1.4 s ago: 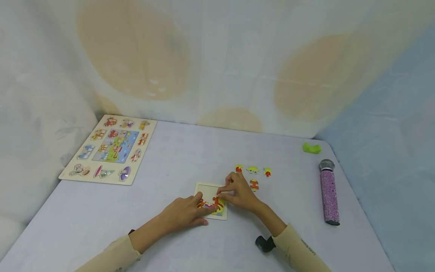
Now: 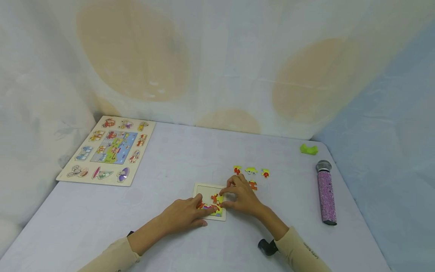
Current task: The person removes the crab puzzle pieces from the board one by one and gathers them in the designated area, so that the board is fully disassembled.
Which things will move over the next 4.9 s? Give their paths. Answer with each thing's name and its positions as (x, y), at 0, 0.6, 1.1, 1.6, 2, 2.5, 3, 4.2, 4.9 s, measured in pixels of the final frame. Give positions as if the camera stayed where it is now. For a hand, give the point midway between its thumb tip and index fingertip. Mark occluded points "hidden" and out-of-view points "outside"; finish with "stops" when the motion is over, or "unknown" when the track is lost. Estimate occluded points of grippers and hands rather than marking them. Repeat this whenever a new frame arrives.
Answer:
red and yellow crab side puzzle piece: (218, 199) (232, 194) (264, 188) (268, 186) stops
left hand: (212, 217) (209, 214) (199, 212) (197, 208) (197, 201) stops
right hand: (220, 201) (235, 195) (266, 190) (270, 186) (257, 187) (218, 200) (201, 206) (200, 206) (198, 202)

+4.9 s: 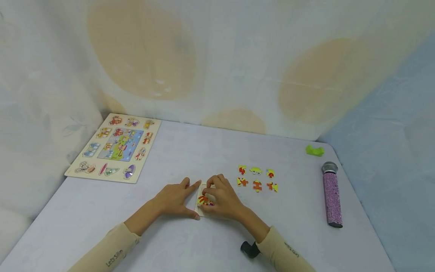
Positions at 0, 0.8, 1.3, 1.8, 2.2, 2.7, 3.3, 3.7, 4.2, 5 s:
crab legs corner puzzle piece: (203, 200) (222, 195) (243, 195) stops
left hand: (201, 200) (201, 200) (200, 200) (201, 200) (201, 200) (211, 207) (212, 207) (211, 205) (211, 207) (207, 204)
right hand: (202, 201) (222, 197) (242, 195) (239, 195) (223, 207) stops

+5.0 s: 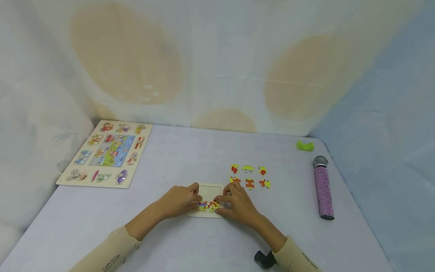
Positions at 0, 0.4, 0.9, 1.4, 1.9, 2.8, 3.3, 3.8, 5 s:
rainbow striped crab belly puzzle piece: (203, 206) (201, 205) (201, 205) (201, 203) (200, 204) (232, 200) (250, 198) stops
right hand: (215, 207) (212, 206) (205, 206) (204, 205) (204, 204) (236, 201) (252, 199) (236, 201) (214, 207)

